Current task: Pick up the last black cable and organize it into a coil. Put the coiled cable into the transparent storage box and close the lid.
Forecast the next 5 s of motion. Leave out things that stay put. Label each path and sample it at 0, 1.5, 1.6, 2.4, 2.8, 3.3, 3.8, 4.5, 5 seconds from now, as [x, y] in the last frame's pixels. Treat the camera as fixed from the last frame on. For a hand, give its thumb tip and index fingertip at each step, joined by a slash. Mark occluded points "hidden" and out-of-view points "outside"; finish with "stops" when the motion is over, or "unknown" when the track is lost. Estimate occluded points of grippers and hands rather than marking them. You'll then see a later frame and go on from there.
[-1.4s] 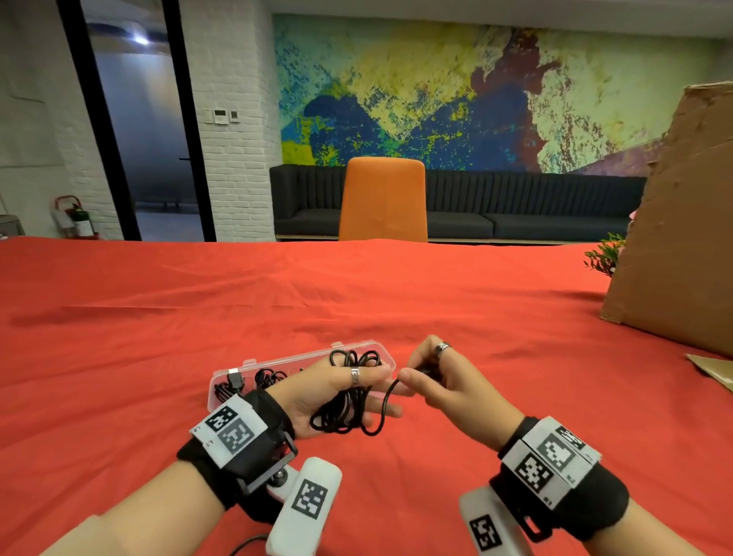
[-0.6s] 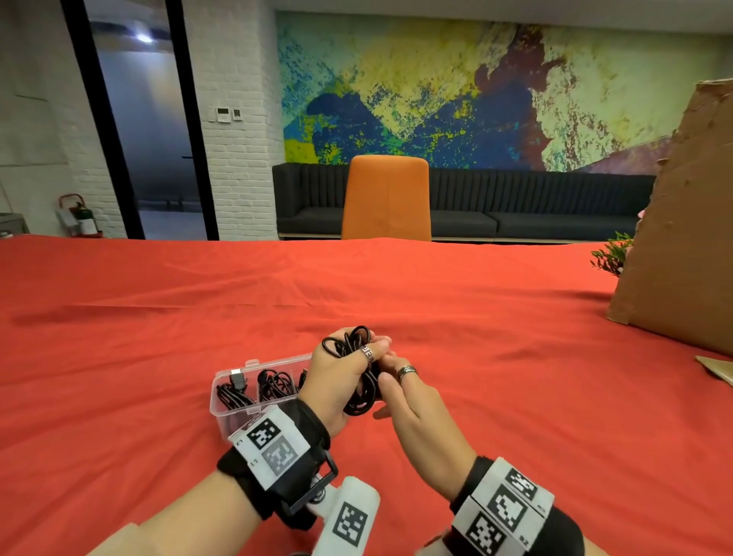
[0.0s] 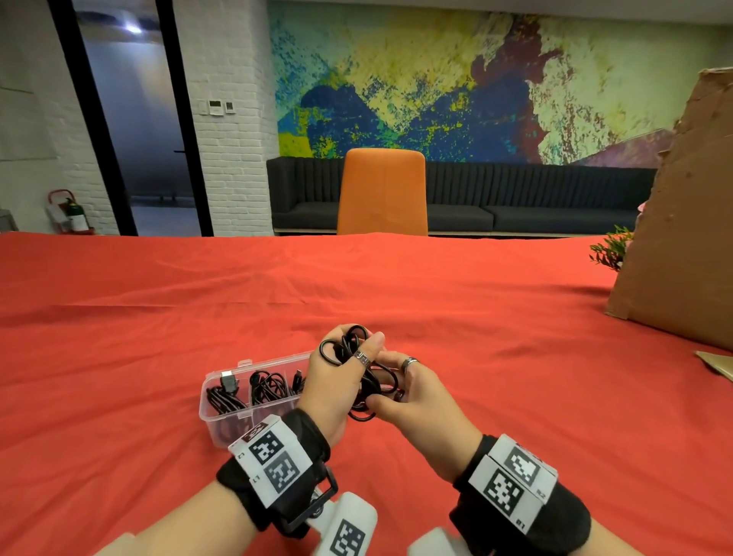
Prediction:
coiled black cable: [361, 375] [358, 366] [361, 369] [362, 385] [362, 387] [364, 384] [365, 384] [378, 393] [389, 337]
left hand: [381, 336]/[371, 340] [366, 322]/[360, 334] [369, 325]/[361, 336] [358, 320]/[373, 350] [358, 320]/[378, 351] [351, 315]/[386, 362] [350, 312]/[398, 354] [363, 325]/[409, 369] [384, 336]/[390, 337]
right hand: [370, 400]/[353, 360] [363, 384]/[366, 373] [366, 386]/[368, 377] [358, 396]/[380, 360] [362, 393]/[367, 367] [377, 367]/[367, 374] [374, 350]/[377, 341] [364, 371]/[372, 366] [376, 320]/[381, 322]

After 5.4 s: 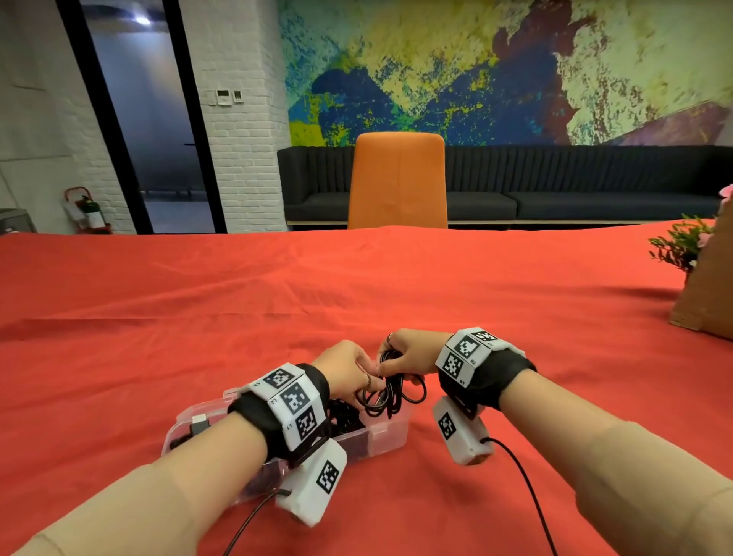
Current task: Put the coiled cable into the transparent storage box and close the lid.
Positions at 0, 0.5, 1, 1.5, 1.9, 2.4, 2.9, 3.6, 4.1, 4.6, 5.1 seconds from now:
coiled black cable: [391, 385] [387, 396] [390, 400] [392, 391] [388, 395] [377, 398] [385, 402] [378, 407] stops
left hand: [381, 384]/[381, 381] [359, 375]/[373, 367] [365, 381]/[375, 374] [390, 387]/[385, 368] [395, 381]/[394, 372] [384, 379]/[379, 389] [382, 369]/[376, 383] [365, 391]/[368, 385] [356, 416]/[373, 425] [368, 423]/[377, 410] [349, 414]/[381, 390]
right hand: [373, 368]/[382, 373] [373, 372]/[383, 378] [368, 369]/[378, 373] [404, 388]/[397, 361] [406, 413]/[395, 379] [383, 405]/[390, 398] [378, 375]/[382, 369] [380, 389]/[378, 384] [386, 396]/[392, 395] [396, 407]/[402, 400] [395, 410]/[395, 406]

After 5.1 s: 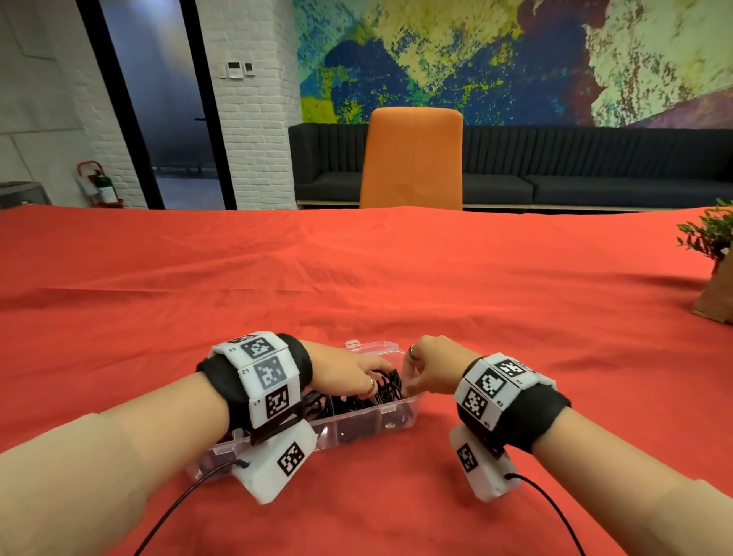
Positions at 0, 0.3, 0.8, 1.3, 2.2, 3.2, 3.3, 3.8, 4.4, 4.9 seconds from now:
coiled black cable: [388, 387] [475, 401] stops
transparent storage box with hinged lid: [309, 416] [309, 416] [304, 412] [381, 414] [392, 418] stops
left hand: [361, 392]/[393, 369] [330, 370]/[373, 352] [203, 375]/[196, 383] [283, 393]/[288, 367] [295, 400]/[296, 378] [307, 393]/[287, 373] [307, 396]/[288, 372] [300, 386]/[291, 364] [275, 391]/[282, 362] [271, 327]/[299, 351]
right hand: [406, 389]/[407, 385] [400, 360]/[405, 355] [402, 369]/[404, 374] [485, 388]/[481, 394] [376, 403]/[378, 403] [376, 395]/[372, 395] [377, 396]/[373, 397] [390, 380]/[386, 380] [483, 367]/[467, 364] [518, 332]/[488, 349]

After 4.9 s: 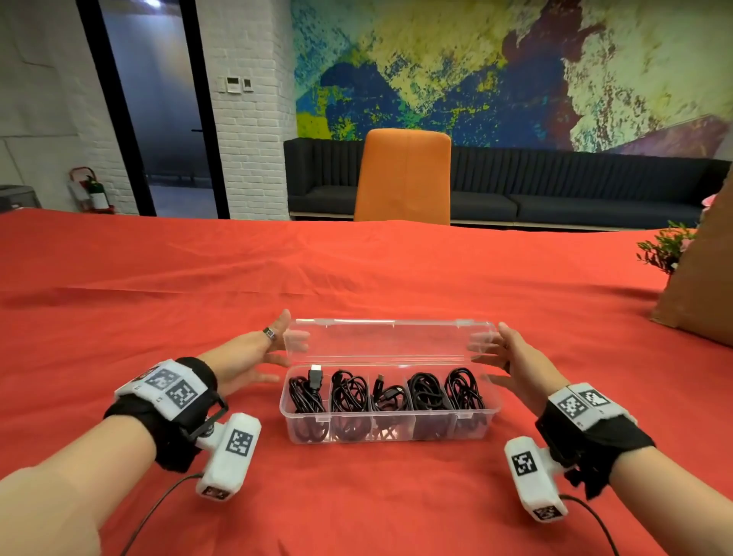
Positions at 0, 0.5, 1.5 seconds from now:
left hand: [295, 314]/[309, 341] [348, 418]/[328, 350] [331, 441]/[333, 354]
right hand: [496, 327]/[471, 341] [442, 408]/[452, 353] [438, 432]/[453, 354]

